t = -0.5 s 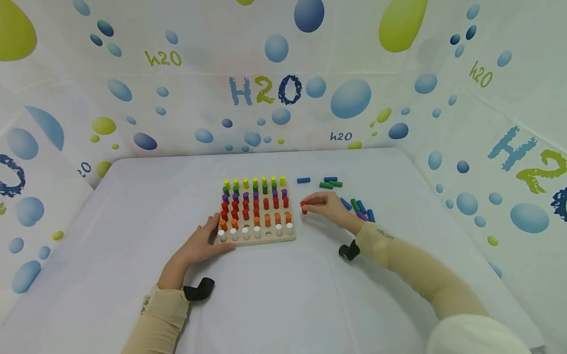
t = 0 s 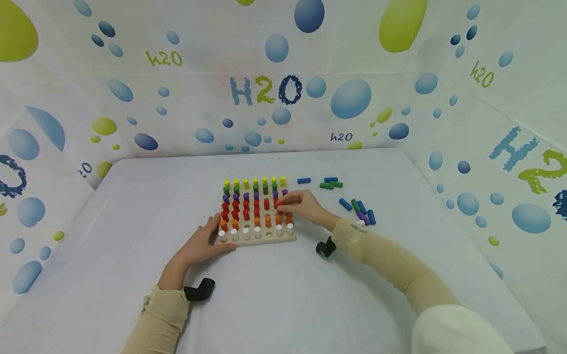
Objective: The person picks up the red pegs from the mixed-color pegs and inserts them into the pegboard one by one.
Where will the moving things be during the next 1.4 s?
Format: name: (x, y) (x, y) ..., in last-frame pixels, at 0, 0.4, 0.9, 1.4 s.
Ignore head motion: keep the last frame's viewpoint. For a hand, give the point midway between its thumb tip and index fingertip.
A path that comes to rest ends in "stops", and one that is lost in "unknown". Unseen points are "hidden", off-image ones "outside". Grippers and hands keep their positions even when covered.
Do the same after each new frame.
right hand: (272, 205) (262, 207) (259, 208) unknown

